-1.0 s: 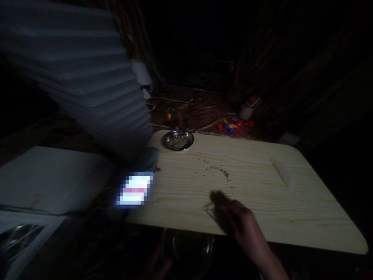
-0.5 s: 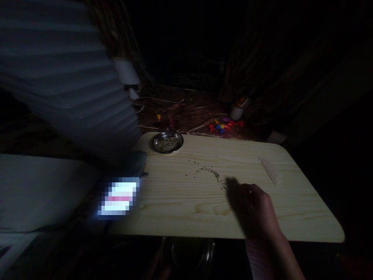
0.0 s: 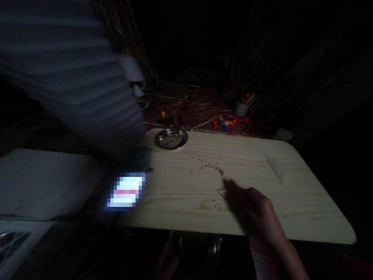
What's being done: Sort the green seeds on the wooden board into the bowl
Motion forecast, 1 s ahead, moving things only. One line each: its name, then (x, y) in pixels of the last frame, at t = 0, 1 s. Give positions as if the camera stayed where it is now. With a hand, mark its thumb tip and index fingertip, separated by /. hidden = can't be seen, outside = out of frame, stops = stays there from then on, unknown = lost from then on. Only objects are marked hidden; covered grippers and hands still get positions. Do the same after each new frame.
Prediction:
thin wooden stick: (224, 189) (210, 209)
right hand: (243, 199)/(237, 194) (225, 213)/(219, 213)

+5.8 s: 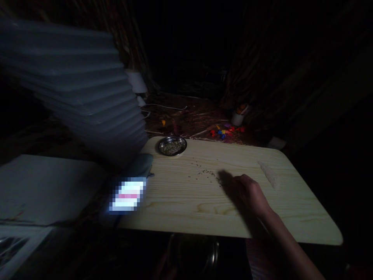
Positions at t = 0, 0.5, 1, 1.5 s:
thin wooden stick: (226, 180) (220, 192) (211, 206) (209, 219)
right hand: (236, 185)/(231, 183) (234, 197)/(232, 200) (226, 216)/(220, 216) (225, 223)/(221, 226)

